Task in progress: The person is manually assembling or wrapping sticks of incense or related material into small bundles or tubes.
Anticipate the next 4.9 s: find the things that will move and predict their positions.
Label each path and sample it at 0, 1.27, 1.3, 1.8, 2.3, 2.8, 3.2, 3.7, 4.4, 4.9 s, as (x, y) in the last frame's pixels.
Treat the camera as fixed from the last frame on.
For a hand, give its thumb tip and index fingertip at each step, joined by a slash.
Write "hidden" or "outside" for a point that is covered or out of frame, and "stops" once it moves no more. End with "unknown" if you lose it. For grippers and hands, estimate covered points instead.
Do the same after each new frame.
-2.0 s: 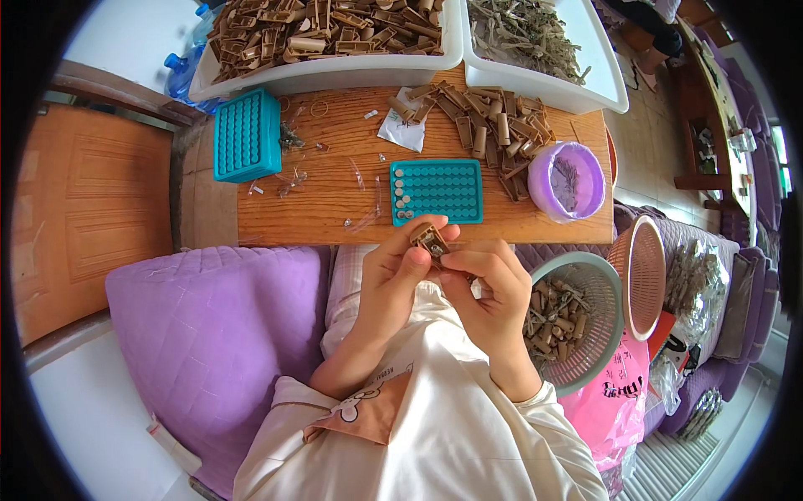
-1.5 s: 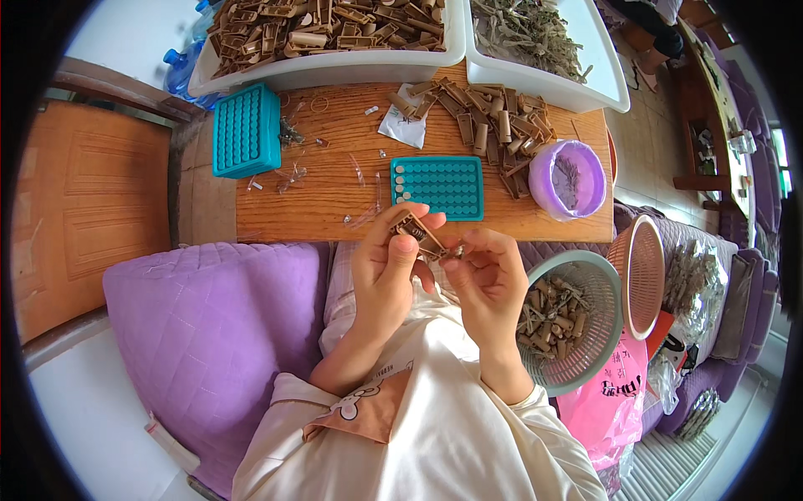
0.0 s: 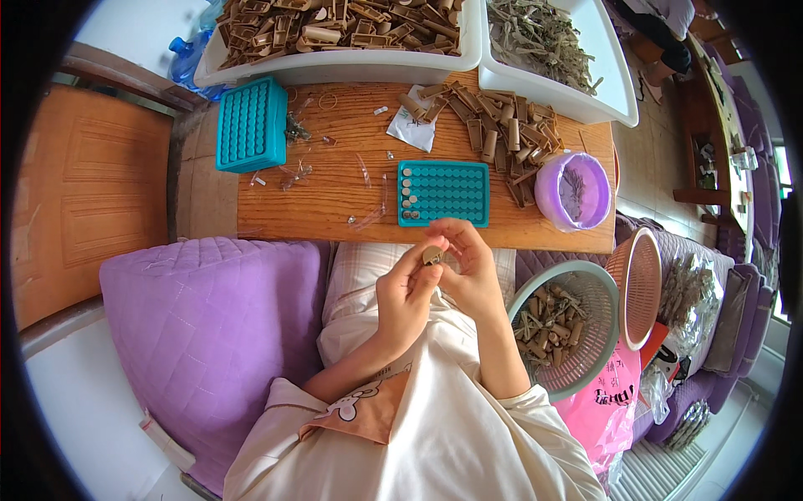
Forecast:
brown plastic half-tube casing: (433, 258) (380, 226) (380, 226) (371, 225) (383, 229) (379, 229) (391, 235) (406, 246) (383, 237) (384, 224)
left hand: (437, 264)/(436, 240) (380, 233)/(384, 209) (382, 234)/(386, 211) (368, 219)/(375, 204) (385, 230)/(390, 213) (380, 226)/(387, 212) (392, 236)/(397, 217) (408, 257)/(414, 236) (378, 229)/(391, 210) (373, 225)/(380, 199)
right hand: (426, 258)/(435, 225) (387, 231)/(382, 220) (390, 232)/(383, 221) (419, 187)/(418, 178) (393, 231)/(389, 220) (416, 190)/(416, 183) (406, 229)/(404, 217) (415, 250)/(421, 247) (468, 150)/(473, 138) (408, 239)/(417, 216)

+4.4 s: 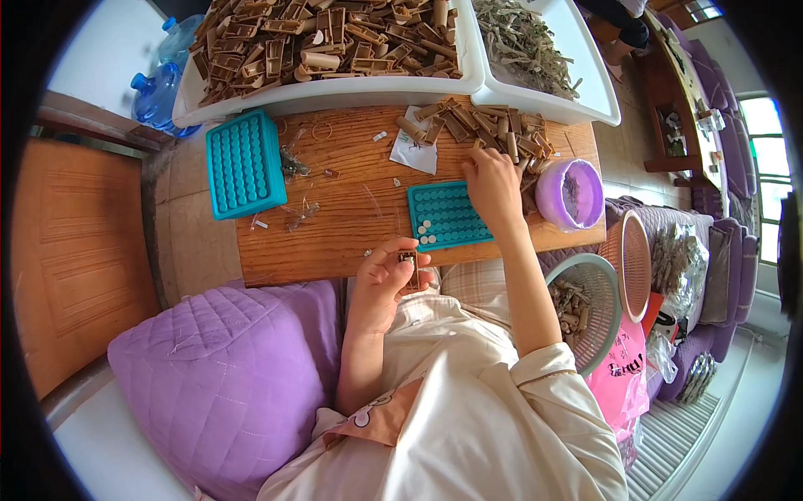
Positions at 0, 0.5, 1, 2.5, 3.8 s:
brown plastic half-tube cover: hidden (430, 249) (415, 255) (405, 261) (423, 266)
left hand: (405, 261)/(410, 239) (400, 259)/(400, 231) (412, 268)/(400, 235) (393, 261)/(412, 245) (412, 262)/(433, 256)
right hand: (468, 167)/(471, 155) (436, 266)/(440, 244) (417, 271)/(422, 250) (431, 292)/(427, 264) (572, 191)/(572, 182)

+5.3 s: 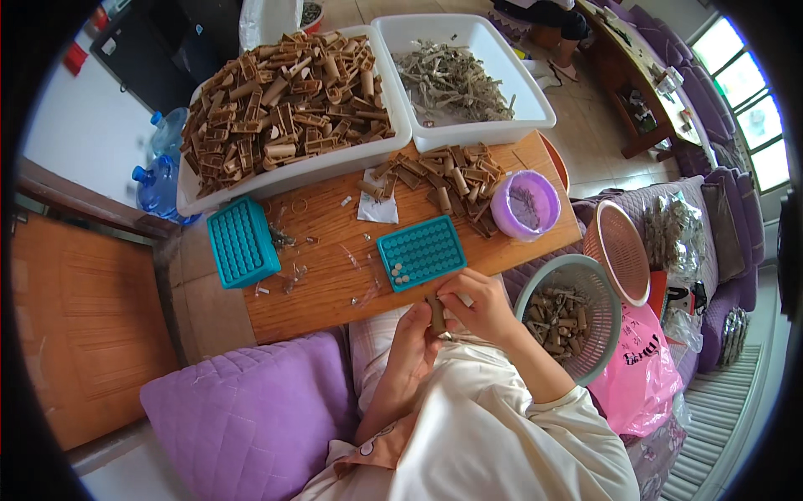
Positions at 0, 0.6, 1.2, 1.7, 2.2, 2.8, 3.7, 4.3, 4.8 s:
brown plastic half-tube casing: (435, 314) (443, 313) (460, 332) (468, 335) (495, 327) hidden hidden hidden hidden
brown plastic half-tube cover: (438, 314) (444, 313) (462, 332) (470, 335) (498, 326) hidden hidden hidden hidden
brown plastic half-tube casing: hidden hidden hidden hidden hidden hidden hidden (291, 198) (385, 198)
left hand: (421, 300)/(440, 296) (430, 304)/(447, 297) (454, 320)/(466, 315) (461, 321)/(473, 322) (479, 325)/(481, 313) (329, 206)/(321, 197) (283, 111)/(265, 85) (307, 190)/(297, 179) (424, 180)/(383, 126)
right hand: (447, 297)/(448, 292) (451, 299)/(449, 289) (466, 317)/(466, 311) (478, 320)/(478, 313) (514, 322)/(518, 305) (592, 302)/(596, 284) (506, 103)/(506, 101) (473, 58)/(473, 51) (447, 161)/(444, 134)

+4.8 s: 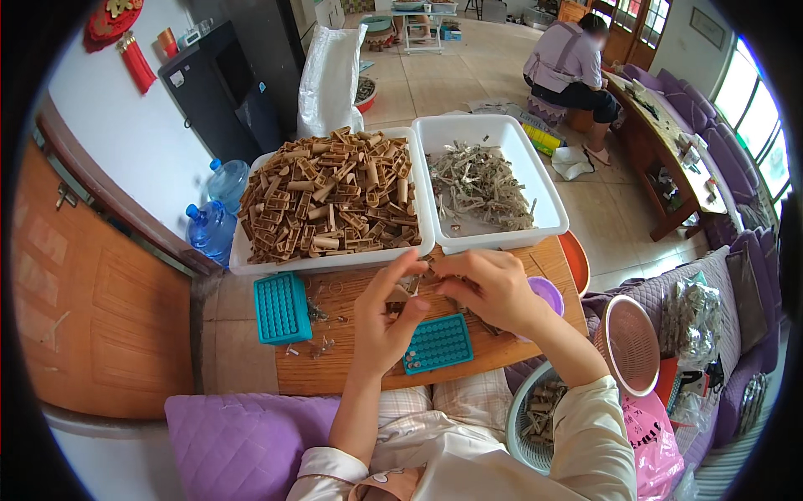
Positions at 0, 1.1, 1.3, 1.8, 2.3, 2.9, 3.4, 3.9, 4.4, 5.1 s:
brown plastic half-tube casing: (394, 308) (422, 344) (424, 350) (428, 330) (437, 334) (430, 328) (406, 326) (390, 331) (376, 337) (373, 359)
small metal insert with strip: (424, 272) (451, 335) (451, 341) (449, 334) (447, 338) (434, 329) (410, 327) (393, 332) (374, 336) (372, 357)
left hand: (424, 298)/(400, 250) (450, 339)/(441, 325) (449, 346)/(441, 330) (418, 336)/(424, 308) (441, 347)/(443, 315) (440, 335)/(435, 311) (399, 324)/(399, 302) (386, 333)/(380, 309) (362, 336)/(363, 317) (370, 359)/(368, 342)
right hand: (443, 284)/(442, 264) (462, 345)/(461, 331) (463, 351)/(463, 336) (458, 340)/(463, 331) (457, 345)/(461, 339) (450, 342)/(447, 334) (429, 343)/(425, 316) (419, 342)/(419, 313) (401, 349)/(395, 324) (404, 346)/(396, 330)

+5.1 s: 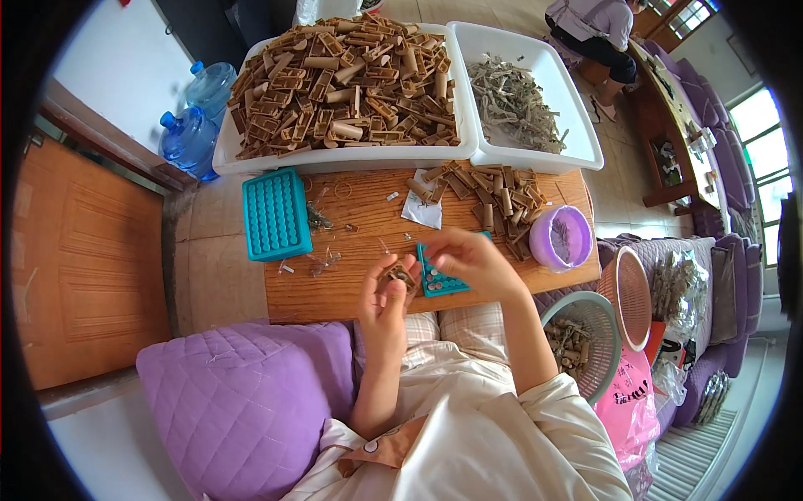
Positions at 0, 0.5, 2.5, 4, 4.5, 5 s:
brown plastic half-tube casing: (400, 278) (401, 287) (428, 315) (435, 298) (444, 307) (422, 293)
left hand: (398, 278)/(393, 256) (397, 281)/(395, 261) (432, 315)/(440, 302) (438, 304)/(442, 291) (450, 307)/(456, 298) (422, 287)/(423, 275)
right hand: (435, 263)/(426, 243) (434, 273)/(432, 263) (440, 308)/(439, 293) (450, 301)/(453, 294) (463, 307)/(455, 279) (481, 183)/(485, 174)

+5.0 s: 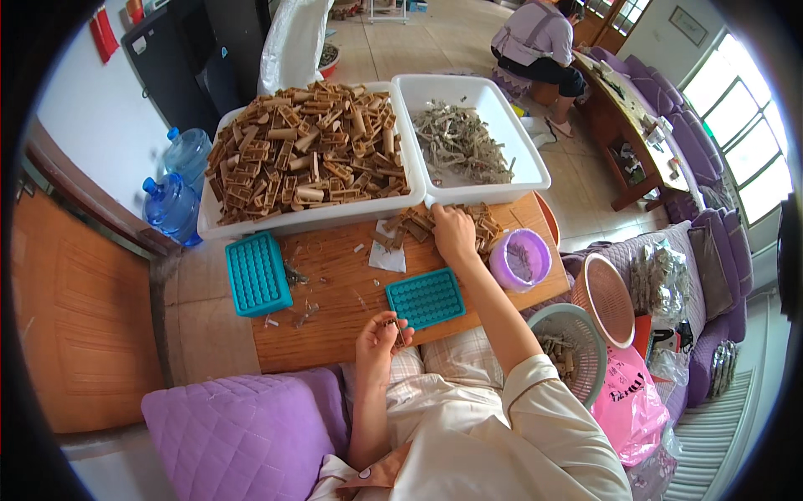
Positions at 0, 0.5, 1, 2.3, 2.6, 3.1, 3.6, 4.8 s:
brown plastic half-tube casing: (395, 331) (375, 321) (375, 319) (365, 321) (369, 327) (375, 353) (372, 330) (393, 325)
brown plastic half-tube cover: hidden hidden (388, 297) (374, 321) (378, 327) (376, 347) (374, 328) (395, 322)
left hand: (394, 325)/(394, 314) (369, 320)/(363, 305) (369, 323)/(361, 306) (370, 331)/(358, 309) (382, 335)/(367, 312) (380, 361)/(382, 331) (348, 328)/(371, 315) (383, 328)/(382, 308)
right hand: (438, 223)/(440, 214) (443, 224)/(440, 214) (391, 298)/(394, 284) (382, 332)/(380, 312) (384, 339)/(387, 324) (381, 365)/(377, 343) (478, 283)/(474, 269) (531, 240)/(526, 238)

